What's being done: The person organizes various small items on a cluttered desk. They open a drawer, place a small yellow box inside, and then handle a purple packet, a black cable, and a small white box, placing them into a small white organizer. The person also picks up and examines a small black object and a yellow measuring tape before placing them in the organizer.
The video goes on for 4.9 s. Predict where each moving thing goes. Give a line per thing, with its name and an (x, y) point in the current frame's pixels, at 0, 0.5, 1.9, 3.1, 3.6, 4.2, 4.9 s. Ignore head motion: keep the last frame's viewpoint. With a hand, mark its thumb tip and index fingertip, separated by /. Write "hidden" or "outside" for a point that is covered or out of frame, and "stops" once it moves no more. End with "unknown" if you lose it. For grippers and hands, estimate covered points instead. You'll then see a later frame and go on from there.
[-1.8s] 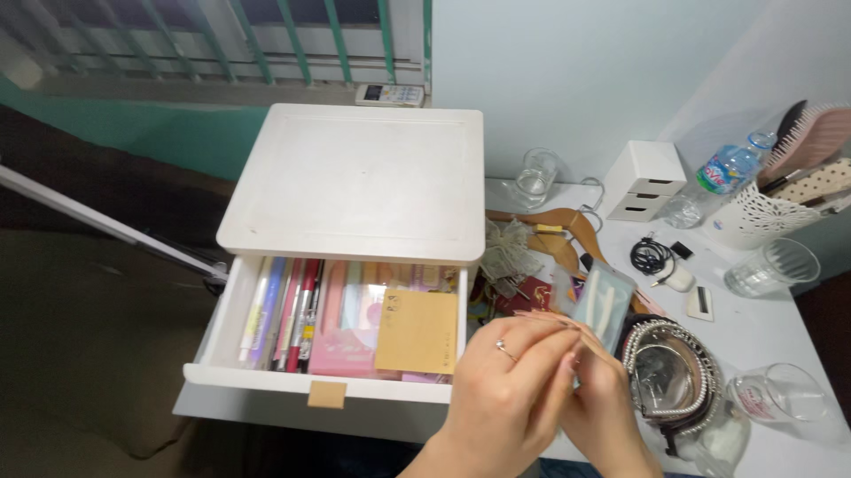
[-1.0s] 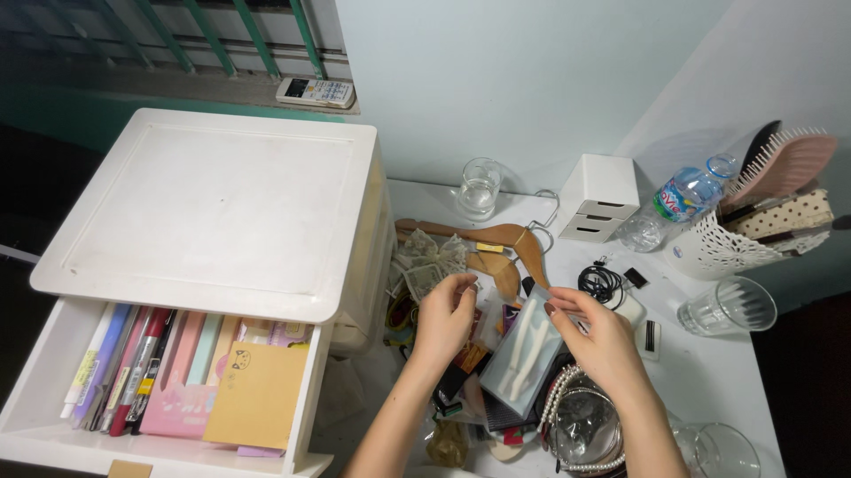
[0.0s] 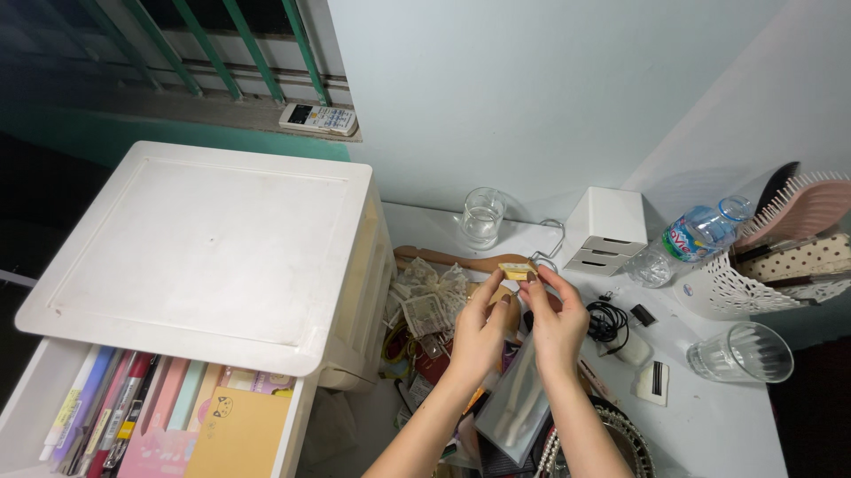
small yellow box: (516, 271) (521, 330) outside (279, 385) (281, 381) (258, 405) (264, 395)
left hand: (504, 300)/(498, 270) (522, 392)/(480, 313) outside (213, 451)/(223, 401) (223, 455)/(243, 408) (190, 477)/(203, 428) outside
right hand: (536, 281)/(539, 268) (564, 355)/(564, 341) outside (272, 423)/(274, 414) (257, 427)/(265, 418) (237, 458)/(240, 434) (522, 475)/(526, 460)

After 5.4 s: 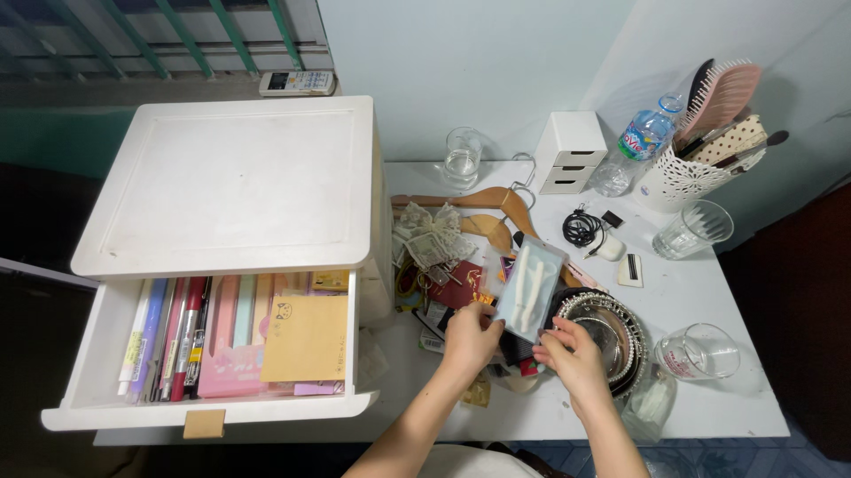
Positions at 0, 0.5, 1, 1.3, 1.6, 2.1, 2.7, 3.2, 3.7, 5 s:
blue and purple packet with white scissors: (529, 288) (518, 267) (487, 281) (491, 278) (532, 259) (537, 295) (291, 381) (223, 355) (231, 311) hidden
left hand: (500, 324)/(490, 314) (489, 300)/(485, 294) (474, 256)/(507, 257) (491, 255)/(509, 260) (506, 259)/(502, 242) (429, 298)/(433, 268) (199, 454)/(181, 373) (145, 407)/(132, 352) (173, 373)/(148, 309) (234, 336)/(222, 303)
right hand: (547, 334)/(554, 319) (522, 306)/(529, 312) (493, 337)/(515, 304) (500, 332)/(518, 298) (572, 296)/(553, 287) (638, 319)/(579, 291) (372, 427)/(378, 322) (302, 388)/(309, 326) (314, 341)/(300, 305) (267, 342)/(274, 303)

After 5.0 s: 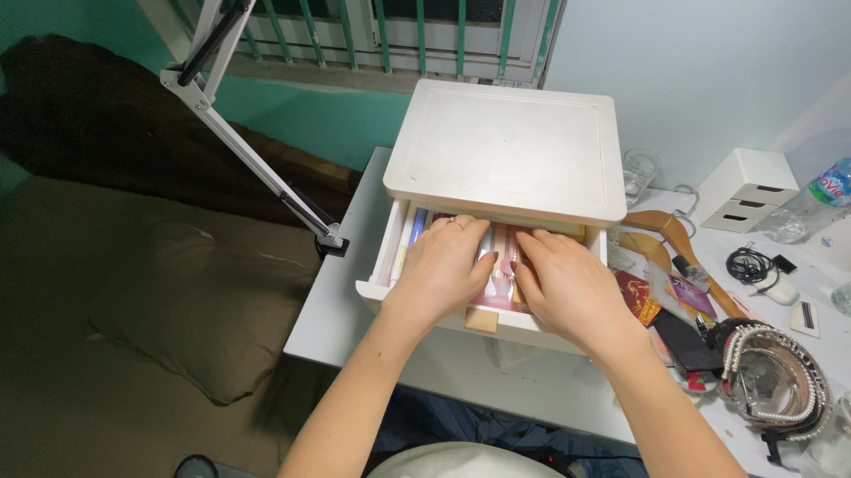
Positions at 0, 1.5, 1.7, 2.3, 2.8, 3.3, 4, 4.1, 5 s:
left hand: (493, 256)/(483, 228) (505, 256)/(511, 222) (504, 260)/(514, 219) (473, 269)/(437, 211) (491, 298)/(472, 273) (449, 226)/(447, 208) (438, 204)/(436, 176) (447, 217)/(437, 173) (457, 207)/(455, 190)
right hand: (520, 266)/(522, 238) (520, 253)/(528, 231) (517, 255)/(532, 244) (528, 280)/(557, 227) (535, 284)/(537, 256) (536, 284)/(532, 259) (539, 241)/(543, 209) (539, 241)/(542, 208) (530, 249)/(532, 205)

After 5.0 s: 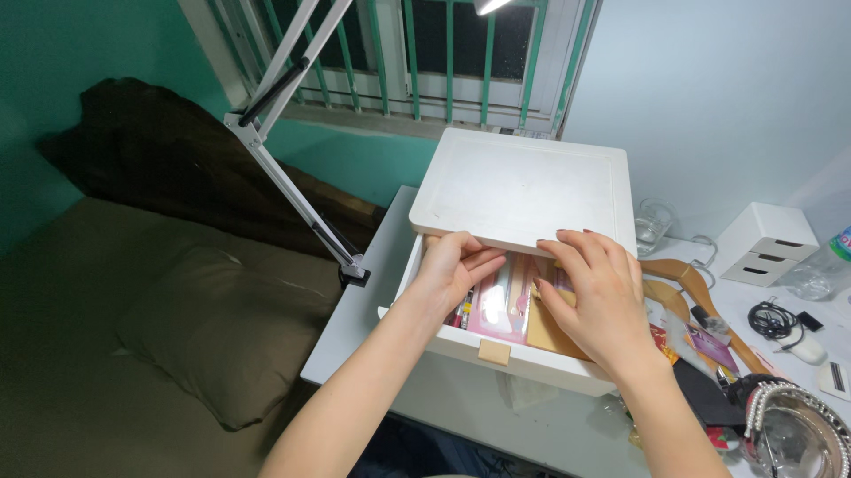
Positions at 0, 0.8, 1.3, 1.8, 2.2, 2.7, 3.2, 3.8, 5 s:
blue and purple packet with white scissors: hidden (506, 260) (535, 260) (499, 268) stops
pink paw-shaped utility knife: (760, 362) (760, 362) (760, 362) (760, 362) (760, 362) (755, 369) (740, 358) (773, 324) (499, 307)
left hand: (475, 245)/(474, 230) (469, 257)/(460, 252) (493, 263)/(482, 262) (673, 371)/(683, 351) (746, 430)/(744, 420) (708, 391)/(702, 380) (735, 369)/(724, 364) (807, 321)/(800, 326) (477, 319)/(478, 307)
right hand: (543, 287)/(546, 246) (559, 276)/(561, 247) (538, 355)/(563, 298) (662, 371)/(671, 341) (758, 435)/(757, 418) (776, 388)/(778, 379) (751, 377)/(756, 370) (808, 360)/(790, 335) (498, 337)/(504, 318)

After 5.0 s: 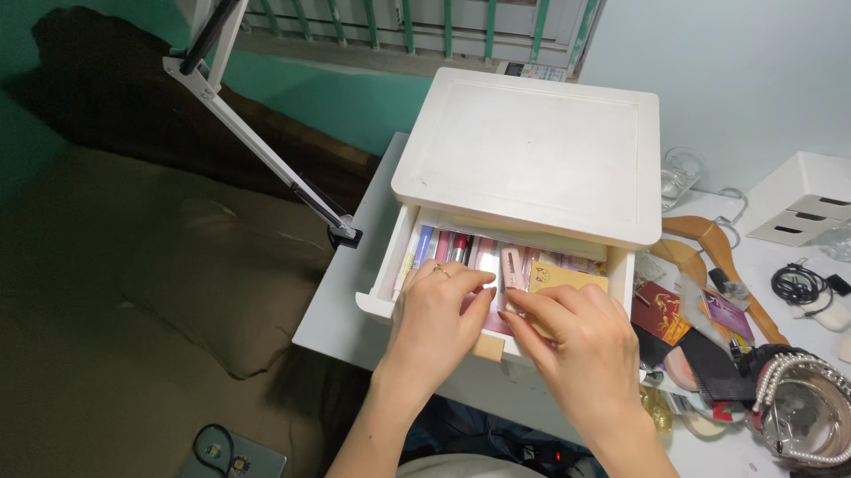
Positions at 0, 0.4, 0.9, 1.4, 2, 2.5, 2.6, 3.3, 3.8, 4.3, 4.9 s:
large white drawer with tan tab: (499, 285) (499, 285) (499, 285) (499, 285) (499, 285) (499, 285) (499, 285) (499, 285) (499, 285) (495, 290) (503, 256)
pink paw-shaped utility knife: (513, 276) (524, 283) (501, 296) stops
clear zip bag with white card: (693, 306) (693, 306) (693, 306) (693, 306) (667, 314) (637, 296) (632, 296) (645, 296) stops
flat orange packet: hidden hidden hidden hidden (724, 341) (730, 301) (727, 302) (707, 327) (705, 330) stops
left hand: (487, 293)/(488, 278) (506, 297)/(514, 280) (757, 418)/(778, 372) (689, 359)/(671, 330) (660, 327)/(646, 317) (602, 289)/(606, 294) (595, 287)/(600, 293) (613, 318)/(607, 314) (760, 420)/(762, 391) (417, 331)/(410, 299) (427, 266)/(393, 209)
right hand: (510, 316)/(518, 295) (528, 320)/(531, 303) (717, 377)/(729, 354) (760, 391)/(772, 372) (719, 351)/(719, 302) (755, 314)/(749, 304) (755, 316)/(750, 308) (712, 336)/(709, 309) (690, 334)/(679, 312) (596, 396)/(604, 335) (614, 310)/(635, 283)

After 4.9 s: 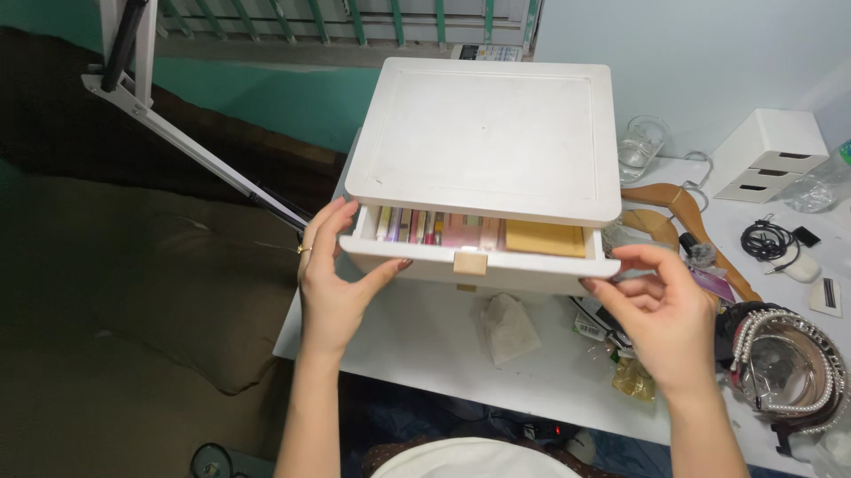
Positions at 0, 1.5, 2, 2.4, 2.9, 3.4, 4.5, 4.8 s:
large white drawer with tan tab: (479, 242) (451, 224) (451, 224) (451, 224) (451, 224) (451, 224) hidden hidden
black rectangular pad: (689, 325) (689, 325) (686, 314) (750, 295) (668, 304) (649, 288) (671, 320) (671, 320)
small white organizer drawer: (789, 161) (789, 161) (789, 161) (789, 161) (789, 161) (789, 161) (771, 168) (779, 168)
left hand: (401, 261)/(357, 207) (624, 306)/(615, 303) (627, 353)/(616, 328) (616, 346)/(615, 332) (672, 322)/(664, 301) (726, 294)/(716, 274) (759, 208)/(748, 182) (765, 218)/(754, 189)
right hand: (597, 283)/(616, 253) (718, 326)/(715, 309) (690, 347)/(699, 323) (787, 319)/(787, 307) (737, 328)/(731, 313) (787, 286)/(822, 276) (793, 238)/(801, 225) (760, 284)/(779, 265)

